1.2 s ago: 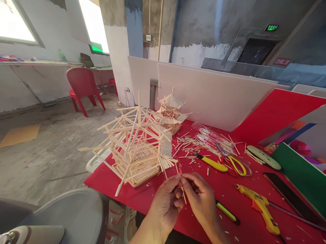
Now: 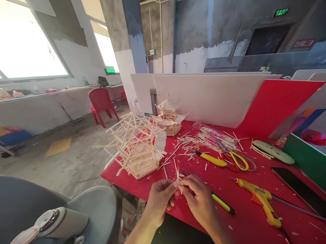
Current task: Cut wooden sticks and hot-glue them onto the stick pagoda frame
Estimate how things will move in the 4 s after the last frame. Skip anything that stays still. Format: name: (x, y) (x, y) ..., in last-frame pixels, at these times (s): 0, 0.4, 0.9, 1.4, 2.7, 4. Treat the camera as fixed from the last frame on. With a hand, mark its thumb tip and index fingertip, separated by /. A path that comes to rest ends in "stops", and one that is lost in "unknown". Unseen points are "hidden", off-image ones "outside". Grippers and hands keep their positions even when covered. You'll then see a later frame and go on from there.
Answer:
short wooden stick piece: (178, 182) (178, 193) (162, 181) (160, 177) (159, 165) (163, 160)
left hand: (180, 181)/(178, 190) (180, 194)/(179, 200) (163, 179)/(164, 188) (161, 175)/(165, 184) (140, 170)/(135, 171) unknown
right hand: (181, 184)/(179, 187) (183, 195)/(177, 192) (166, 180)/(161, 182) (164, 173)/(163, 181) (159, 169)/(156, 164) (164, 162)/(163, 162)

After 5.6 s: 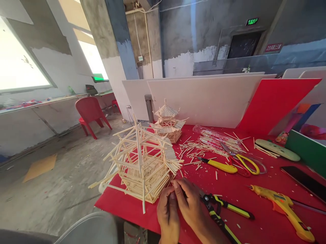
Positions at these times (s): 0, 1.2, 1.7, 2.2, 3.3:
short wooden stick piece: (173, 183) (168, 192) (173, 187) (186, 198) (203, 161)
left hand: (173, 195)/(176, 189) (171, 196)/(173, 192) (171, 193)/(170, 187) (186, 200)/(189, 200) (181, 200)/(183, 200)
right hand: (176, 185)/(172, 184) (171, 190)/(172, 189) (179, 192)/(173, 189) (190, 196)/(188, 201) (205, 165)/(202, 162)

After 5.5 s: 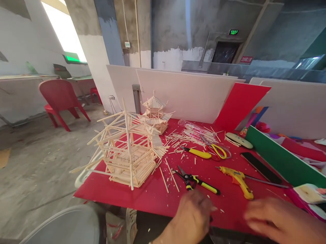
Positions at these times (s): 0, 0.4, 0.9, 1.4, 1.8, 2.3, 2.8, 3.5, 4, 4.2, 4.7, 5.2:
thin wooden stick: (164, 180) (164, 180) (164, 180) (164, 180) (164, 182) (162, 167) (162, 164) (163, 163) stops
left hand: (210, 209)/(212, 213) (210, 225)/(218, 216) (208, 208)/(213, 201) (164, 192)/(171, 191) (161, 189)/(166, 186) (166, 170)/(167, 175) (162, 159)/(161, 167) (163, 158)/(162, 164) stops

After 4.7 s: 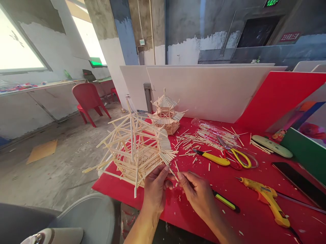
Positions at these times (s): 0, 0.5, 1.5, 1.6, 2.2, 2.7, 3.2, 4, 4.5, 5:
black and yellow snips: (216, 195) (216, 195) (217, 209) (217, 212) (210, 207) (210, 208) (224, 203) (244, 225) stops
thin wooden stick: (170, 169) (171, 171) (181, 184) (184, 187) (191, 188) (195, 193) (183, 179) (191, 173) (190, 183) (189, 185)
left hand: (171, 167)/(169, 167) (171, 167)/(169, 167) (183, 184)/(181, 184) (186, 185)/(185, 186) (192, 192)/(192, 199) (194, 196)/(191, 211) (181, 185)/(182, 187) (180, 186)/(183, 184) (189, 183)/(190, 189) (189, 189)/(189, 180)
right hand: (181, 176)/(176, 179) (210, 199)/(210, 187) (216, 242)/(200, 207) (222, 237)/(202, 201) (216, 225)/(200, 187) (219, 229)/(201, 191) (227, 213)/(224, 189) (189, 169)/(189, 176) (191, 173)/(190, 181) unknown

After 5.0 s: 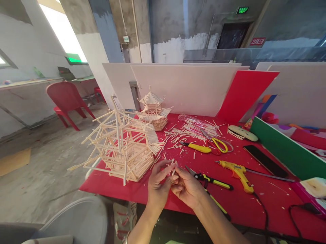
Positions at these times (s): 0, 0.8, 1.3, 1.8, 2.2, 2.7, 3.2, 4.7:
yellow utility knife: (198, 147) (194, 146) (194, 169) (193, 177) (194, 177) (186, 151) (187, 146) (187, 146)
scissors with red and yellow handles: (213, 142) (213, 142) (213, 142) (213, 142) (213, 142) (213, 142) (212, 138) (192, 182)
thin wooden stick: (173, 169) (172, 165) (171, 165) (170, 172) (171, 172) (175, 173) (168, 169) (164, 177)
left hand: (174, 175)/(174, 167) (172, 169)/(170, 168) (169, 170)/(170, 169) (171, 174)/(172, 174) (171, 174)/(172, 174) (175, 174)/(173, 172) (168, 171)/(168, 168) (163, 174)/(160, 175)

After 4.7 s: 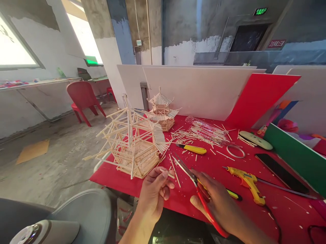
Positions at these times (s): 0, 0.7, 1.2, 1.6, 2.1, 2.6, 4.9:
scissors with red and yellow handles: (198, 183) (187, 183) (186, 180) (189, 181) (199, 166) (188, 154) (188, 154)
thin wooden stick: (169, 175) (171, 178) (170, 177) (173, 176) (176, 171) (164, 160) hidden
left hand: (169, 172)/(166, 172) (169, 173)/(166, 175) (167, 174)/(165, 172) (171, 173)/(169, 175) (172, 168)/(172, 171) (167, 161)/(165, 161) (159, 148)/(156, 150)
right hand: (192, 195)/(189, 172) (185, 195)/(183, 173) (184, 191)/(183, 169) (187, 191)/(188, 171) (195, 169)/(196, 157) (180, 170)/(178, 163) (250, 183)/(254, 183)

